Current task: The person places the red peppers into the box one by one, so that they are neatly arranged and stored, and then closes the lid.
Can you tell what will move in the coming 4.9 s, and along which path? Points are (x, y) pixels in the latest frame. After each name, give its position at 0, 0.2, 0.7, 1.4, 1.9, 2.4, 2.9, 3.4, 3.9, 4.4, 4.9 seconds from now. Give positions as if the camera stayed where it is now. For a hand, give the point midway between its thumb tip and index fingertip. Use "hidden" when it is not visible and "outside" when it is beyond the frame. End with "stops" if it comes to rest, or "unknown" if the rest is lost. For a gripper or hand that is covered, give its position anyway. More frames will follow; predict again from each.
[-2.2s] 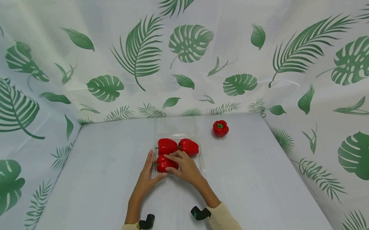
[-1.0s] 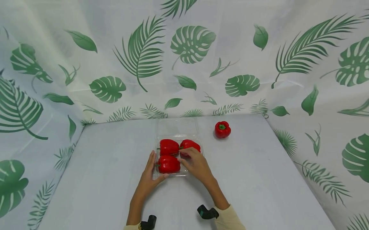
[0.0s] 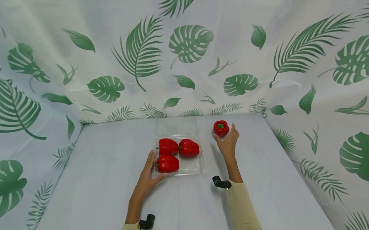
red bell pepper: (221, 128) (221, 128) (219, 129) (221, 135) (230, 139) (226, 140) (218, 142) (209, 144) (200, 153) (194, 159) (192, 161)
right hand: (229, 129) (228, 128) (226, 129) (228, 134) (242, 134) (238, 134) (229, 137) (217, 142) (205, 151) (197, 156) (195, 160)

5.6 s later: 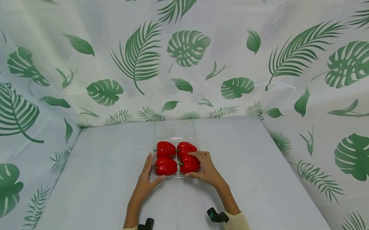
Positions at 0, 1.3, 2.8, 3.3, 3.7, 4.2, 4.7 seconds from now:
right hand: (192, 164) (193, 162) (201, 152) (208, 130) (203, 131) (203, 130) (204, 127)

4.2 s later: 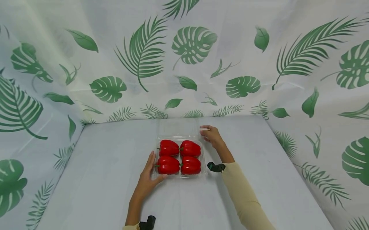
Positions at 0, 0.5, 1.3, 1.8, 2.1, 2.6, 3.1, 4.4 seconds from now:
right hand: (207, 129) (208, 126) (210, 133) (213, 140) (213, 143) (212, 148) (213, 149) (212, 175)

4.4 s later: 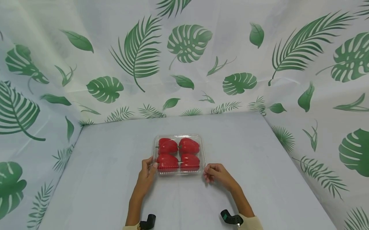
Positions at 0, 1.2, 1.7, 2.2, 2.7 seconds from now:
left hand: (162, 160) (158, 162) (159, 163) (159, 165) (160, 173)
right hand: (211, 172) (211, 153) stops

